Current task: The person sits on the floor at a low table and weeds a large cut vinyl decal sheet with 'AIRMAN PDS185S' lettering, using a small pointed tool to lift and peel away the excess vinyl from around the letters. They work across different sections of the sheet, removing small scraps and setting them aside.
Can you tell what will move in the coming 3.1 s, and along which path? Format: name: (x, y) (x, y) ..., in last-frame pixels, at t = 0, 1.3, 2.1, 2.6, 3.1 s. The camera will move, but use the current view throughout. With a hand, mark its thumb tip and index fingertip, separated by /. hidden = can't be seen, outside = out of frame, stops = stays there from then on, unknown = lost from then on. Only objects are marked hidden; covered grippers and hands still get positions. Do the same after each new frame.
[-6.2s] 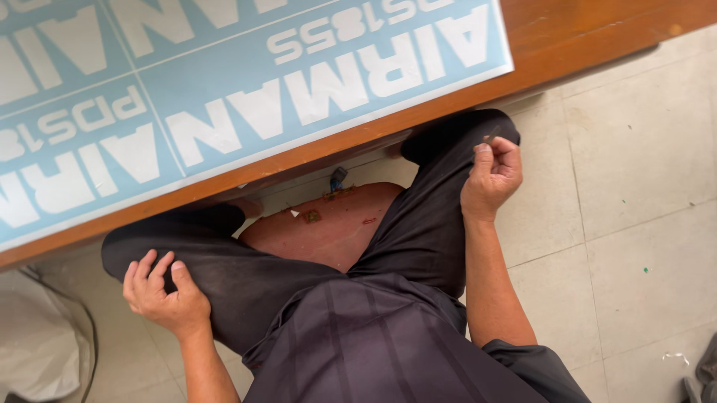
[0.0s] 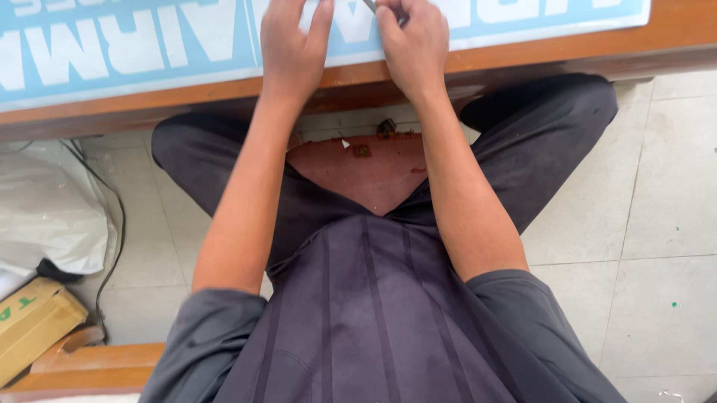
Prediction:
thin metal cutter blade: (372, 6) (429, 152) (433, 148) (432, 146) (448, 130)
right hand: (382, 5)/(386, 13) (438, 150)/(438, 149) (440, 147)/(440, 147) (442, 144)/(442, 144) (455, 133)/(455, 131)

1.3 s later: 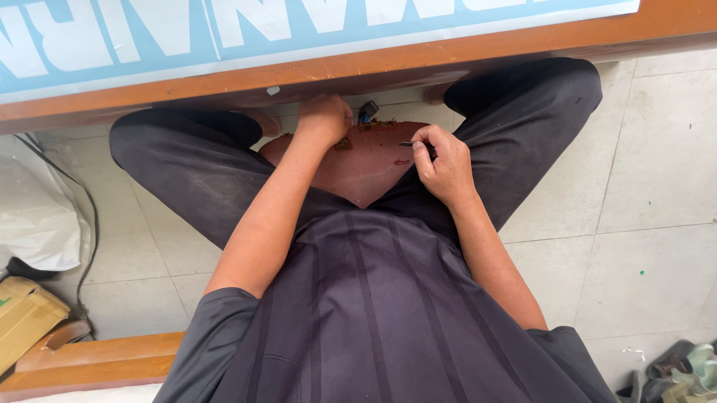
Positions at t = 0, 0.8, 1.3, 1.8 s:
thin metal cutter blade: (409, 144) (413, 140) (412, 138) (428, 121)
left hand: (348, 119)/(350, 108) (354, 132)/(355, 133) (357, 126)/(352, 118) (355, 118)/(355, 121)
right hand: (418, 143)/(418, 141) (421, 140)/(420, 140) (422, 136)/(422, 136) (435, 125)/(435, 122)

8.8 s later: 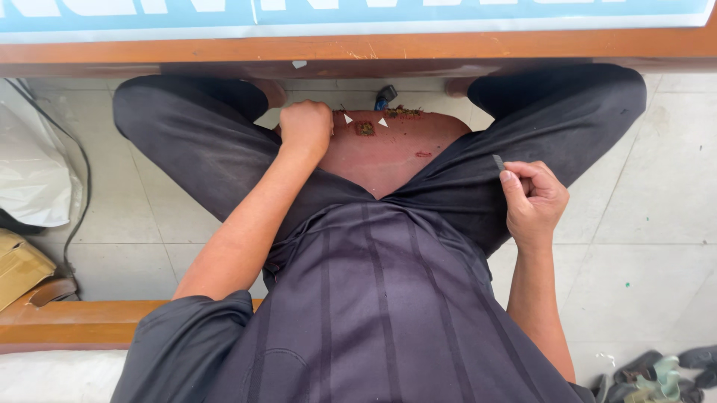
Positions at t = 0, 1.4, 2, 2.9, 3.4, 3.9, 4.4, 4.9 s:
thin metal cutter blade: (500, 165) (476, 105) hidden hidden hidden hidden (560, 114) (557, 119)
left hand: (328, 128)/(323, 123) (229, 36)/outside (244, 46)/outside (255, 40)/outside outside (232, 35)/(222, 10) (240, 32)/outside (269, 59)/(215, 2)
right hand: (504, 171)/(506, 167) (480, 116)/(482, 110) (354, 52)/(360, 27) (428, 5)/(425, 0) unknown

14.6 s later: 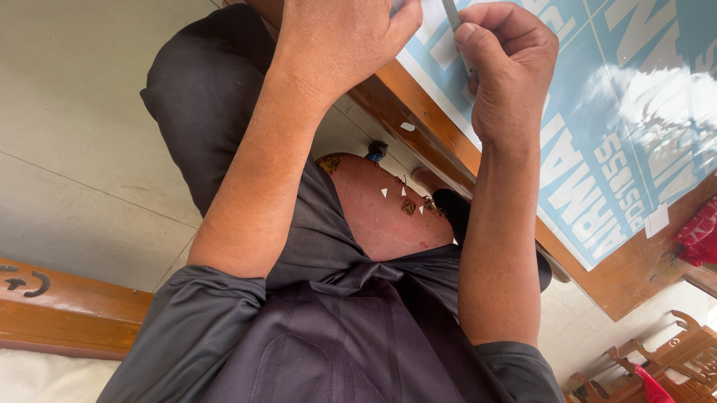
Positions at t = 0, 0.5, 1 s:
thin metal cutter blade: (453, 17) (452, 15) (494, 38)
right hand: (467, 31)/(463, 26) (466, 32)/(463, 26) (505, 66)/(505, 63)

